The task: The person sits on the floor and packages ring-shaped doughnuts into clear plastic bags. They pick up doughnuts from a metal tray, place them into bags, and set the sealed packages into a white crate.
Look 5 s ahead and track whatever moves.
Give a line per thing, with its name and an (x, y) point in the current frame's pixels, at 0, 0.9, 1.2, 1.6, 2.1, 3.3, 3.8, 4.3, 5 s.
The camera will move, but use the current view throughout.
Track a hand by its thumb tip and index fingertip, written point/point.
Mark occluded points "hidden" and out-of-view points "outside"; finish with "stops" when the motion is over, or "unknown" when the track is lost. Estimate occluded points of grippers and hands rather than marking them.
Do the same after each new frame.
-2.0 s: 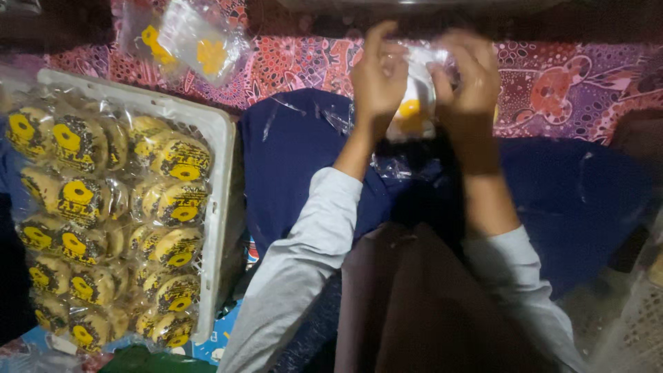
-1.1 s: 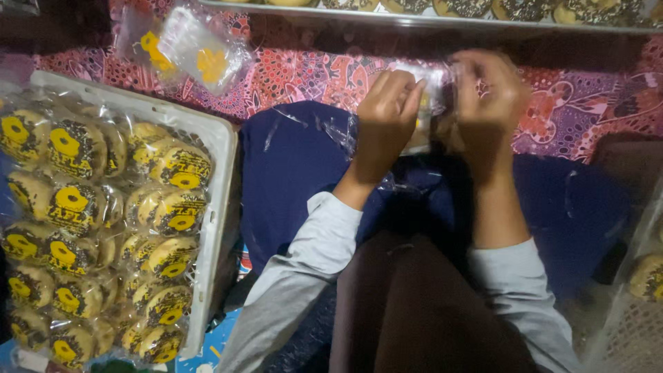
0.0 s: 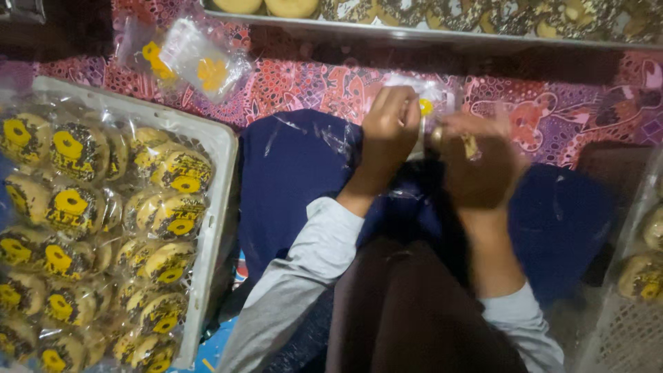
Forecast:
clear plastic bag with yellow logo: (427, 108) (421, 87) (428, 99) (427, 108) (420, 97) (347, 83) (334, 77) (359, 99) (290, 228)
chocolate sprinkle doughnut: hidden hidden hidden hidden hidden hidden (409, 112) (362, 105) (291, 231)
left hand: (412, 102)/(413, 100) (417, 110)/(419, 106) (419, 108)/(416, 97) (400, 103)/(399, 93) (400, 94)/(401, 79) (318, 70)/(329, 61) (300, 72)/(320, 60) (384, 144)/(347, 97) (272, 209)/(280, 201)
right hand: (450, 118)/(456, 104) (429, 119)/(427, 103) (446, 103)/(459, 88) (469, 106)/(467, 97) (445, 98)/(448, 87) unknown

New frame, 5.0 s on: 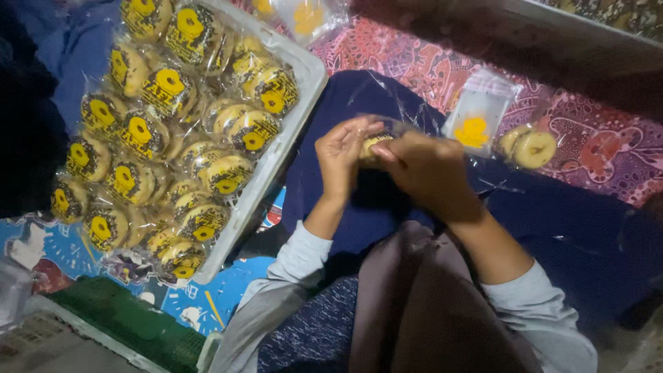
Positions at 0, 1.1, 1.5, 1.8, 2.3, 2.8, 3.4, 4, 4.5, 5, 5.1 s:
clear plastic bag with yellow logo: (377, 143) (382, 130) (388, 123) (564, 124) (563, 131) outside hidden hidden hidden hidden hidden
chocolate sprinkle doughnut: (377, 146) (382, 134) (388, 123) (564, 124) (563, 131) outside hidden hidden hidden hidden hidden
bagged doughnut: (535, 148) (535, 148) (535, 148) (538, 145) (544, 141) outside hidden hidden hidden hidden hidden
bagged doughnut: (515, 143) (515, 143) (515, 143) (521, 142) (531, 141) (662, 332) hidden hidden hidden hidden hidden
clear plastic bag with yellow logo: hidden hidden hidden hidden hidden (518, 99) (575, 132) (639, 48) (507, 46) (512, 36) (523, 43)
chocolate sprinkle doughnut: hidden hidden hidden hidden hidden hidden hidden hidden hidden (553, 81) (527, 74)
left hand: (363, 121)/(372, 117) (358, 118)/(360, 115) (369, 123)/(366, 138) (536, 118)/(528, 111) (564, 126)/(563, 121) (514, 95)/(514, 82) (564, 138)/(578, 138) (597, 101)/(614, 62) (490, 20)/(502, 29) (479, 16)/(514, 6) (478, 17)/outside
right hand: (377, 145)/(383, 141) (408, 111)/(399, 112) (408, 115)/(416, 126) (574, 116)/(568, 116) (588, 136)/(595, 119) outside (658, 225)/outside (593, 109)/(625, 83) outside (570, 94)/(603, 71) (523, 93)/(575, 60)

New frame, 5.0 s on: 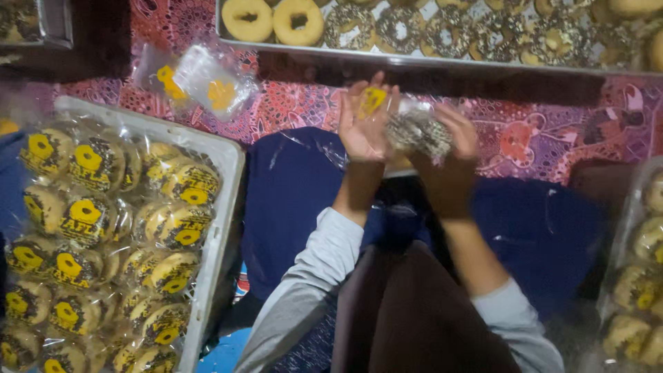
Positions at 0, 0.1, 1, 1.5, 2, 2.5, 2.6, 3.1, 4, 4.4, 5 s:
clear plastic bag with yellow logo: (373, 103) (378, 113) (297, 244) (305, 229) (313, 226) (374, 155) (417, 142) (428, 148) (444, 158) stops
chocolate sprinkle doughnut: (417, 133) (395, 133) (300, 247) (305, 232) (314, 228) (374, 155) (417, 142) (427, 149) (444, 160) stops
clear plastic bag with yellow logo: hidden hidden hidden hidden hidden hidden hidden (413, 122) (304, 99) (307, 90) (350, 114)
chocolate sprinkle doughnut: hidden hidden hidden hidden hidden hidden hidden hidden hidden (397, 99) (349, 108)
left hand: (339, 96)/(362, 82) (334, 102)/(360, 79) (283, 231)/(290, 221) (285, 230)/(287, 218) (282, 209)/(288, 203) (361, 168)/(360, 170) (393, 147)/(391, 142) (412, 127)/(406, 108) (276, 96)/(285, 93) (271, 95)/(293, 78) (377, 158)/(335, 132)
right hand: (423, 153)/(445, 123) (390, 158)/(418, 122) (298, 250)/(304, 248) (325, 196)/(322, 182) (326, 196)/(317, 199) (394, 152)/(396, 141) (424, 137)/(426, 128) (421, 119)/(421, 110) (386, 11)/outside (375, 104)/(408, 58) (363, 133)/(376, 102)

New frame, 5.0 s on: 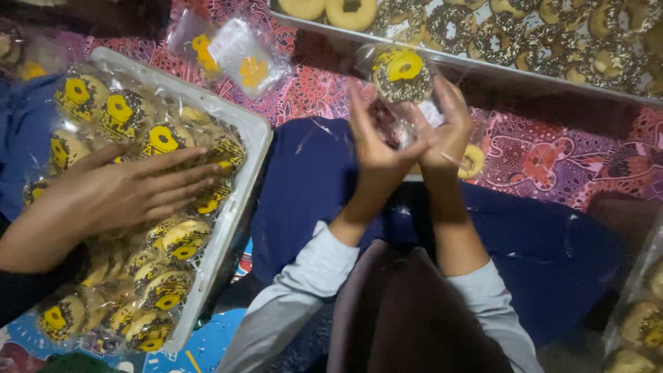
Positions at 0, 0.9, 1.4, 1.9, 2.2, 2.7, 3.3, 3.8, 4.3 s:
clear plastic bag with yellow logo: (400, 83) (338, 187) (332, 166) (325, 180) (321, 146) (476, 156) hidden hidden (462, 184)
chocolate sprinkle doughnut: (401, 76) (339, 192) (333, 168) (326, 191) (321, 146) (476, 156) hidden hidden (462, 184)
clear plastic bag with yellow logo: hidden hidden hidden hidden hidden (458, 144) (463, 131) (458, 72) (361, 60)
left hand: (419, 133)/(381, 99) (323, 184)/(325, 174) (319, 190)/(305, 173) (301, 174)/(309, 170) (303, 177)/(307, 182) (446, 150)/(443, 137) (468, 118)/(460, 86) (454, 135)/(447, 116) (345, 50)/(345, 40)
right hand: (408, 106)/(428, 76) (330, 201)/(326, 191) (345, 193)/(336, 166) (347, 173)/(336, 174) (366, 165)/(360, 168) (489, 155)/(487, 148) (484, 121)/(483, 112) (455, 103)/(461, 84) (393, 50)/(386, 53)

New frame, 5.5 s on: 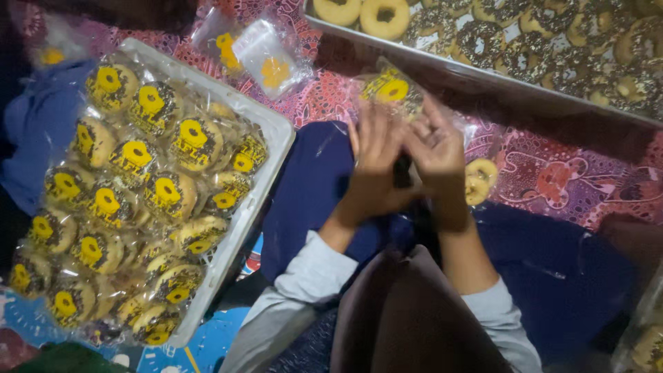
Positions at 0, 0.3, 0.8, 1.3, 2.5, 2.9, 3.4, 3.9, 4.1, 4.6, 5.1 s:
clear plastic bag with yellow logo: (481, 173) (481, 173) (481, 173) (481, 173) (481, 173) (496, 185) (483, 193) (543, 222) outside hidden hidden
chocolate sprinkle doughnut: (481, 173) (481, 173) (481, 173) (481, 173) (481, 173) (495, 184) (482, 192) (541, 221) outside hidden hidden
clear plastic bag with yellow logo: (473, 189) (473, 189) (473, 189) (473, 189) (473, 189) (476, 194) (473, 189) (516, 210) outside hidden hidden
chocolate sprinkle doughnut: (473, 189) (473, 189) (473, 189) (473, 189) (473, 189) (476, 194) (473, 189) (516, 210) outside hidden hidden
clear plastic bag with yellow logo: (392, 93) (355, 195) (348, 212) (360, 204) (364, 179) (556, 215) (494, 190) (570, 233) outside hidden hidden
chocolate sprinkle doughnut: (392, 97) (355, 195) (357, 199) (360, 204) (362, 179) (554, 214) (492, 189) (563, 229) outside hidden hidden
clear plastic bag with yellow logo: hidden hidden hidden hidden hidden hidden hidden hidden (509, 171) (509, 171) (492, 164)
left hand: (423, 178)/(390, 121) (342, 188)/(345, 183) (345, 194)/(348, 186) (352, 185)/(354, 175) (354, 190)/(353, 196) (488, 200)/(499, 186) (459, 185)/(458, 184) (503, 198)/(503, 195) (491, 137)/(498, 121) (474, 140)/(479, 129) (464, 147)/(466, 144)
right hand: (402, 130)/(410, 95) (369, 190)/(367, 177) (354, 201)/(347, 183) (373, 200)/(368, 184) (392, 188)/(394, 184) (568, 216)/(562, 201) (501, 190)/(511, 185) (567, 248)/(580, 223) outside outside outside

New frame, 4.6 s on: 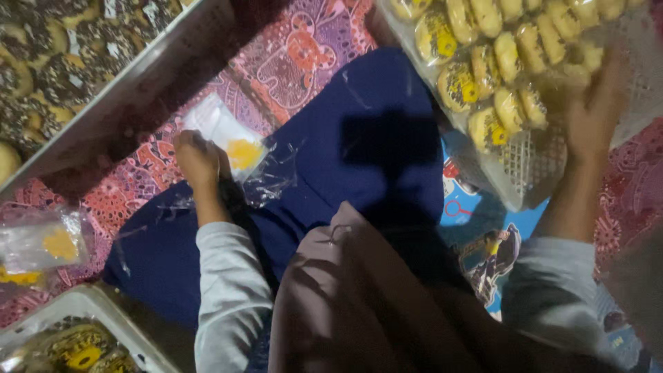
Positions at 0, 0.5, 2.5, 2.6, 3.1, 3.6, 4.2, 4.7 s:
clear plastic bag with yellow logo: (228, 135) (222, 146) (92, 175) (68, 183) (71, 267) (138, 353) (96, 347) (104, 334)
chocolate sprinkle doughnut: hidden hidden (158, 139) (121, 175) (110, 242) (172, 324) (134, 310) (136, 309)
left hand: (208, 141)/(197, 134) (213, 151)/(212, 147) (103, 185)/(104, 164) (95, 196)/(93, 168) (178, 245)/(118, 254) (149, 322)/(151, 312) (122, 348)/(111, 336) (139, 329)/(149, 328)
right hand: (563, 84)/(621, 48) (538, 90)/(567, 87) (147, 126)/(138, 107) (137, 181)/(130, 151) (147, 231)/(123, 204) (165, 318)/(171, 310) (168, 303)/(144, 287) (150, 275)/(162, 271)

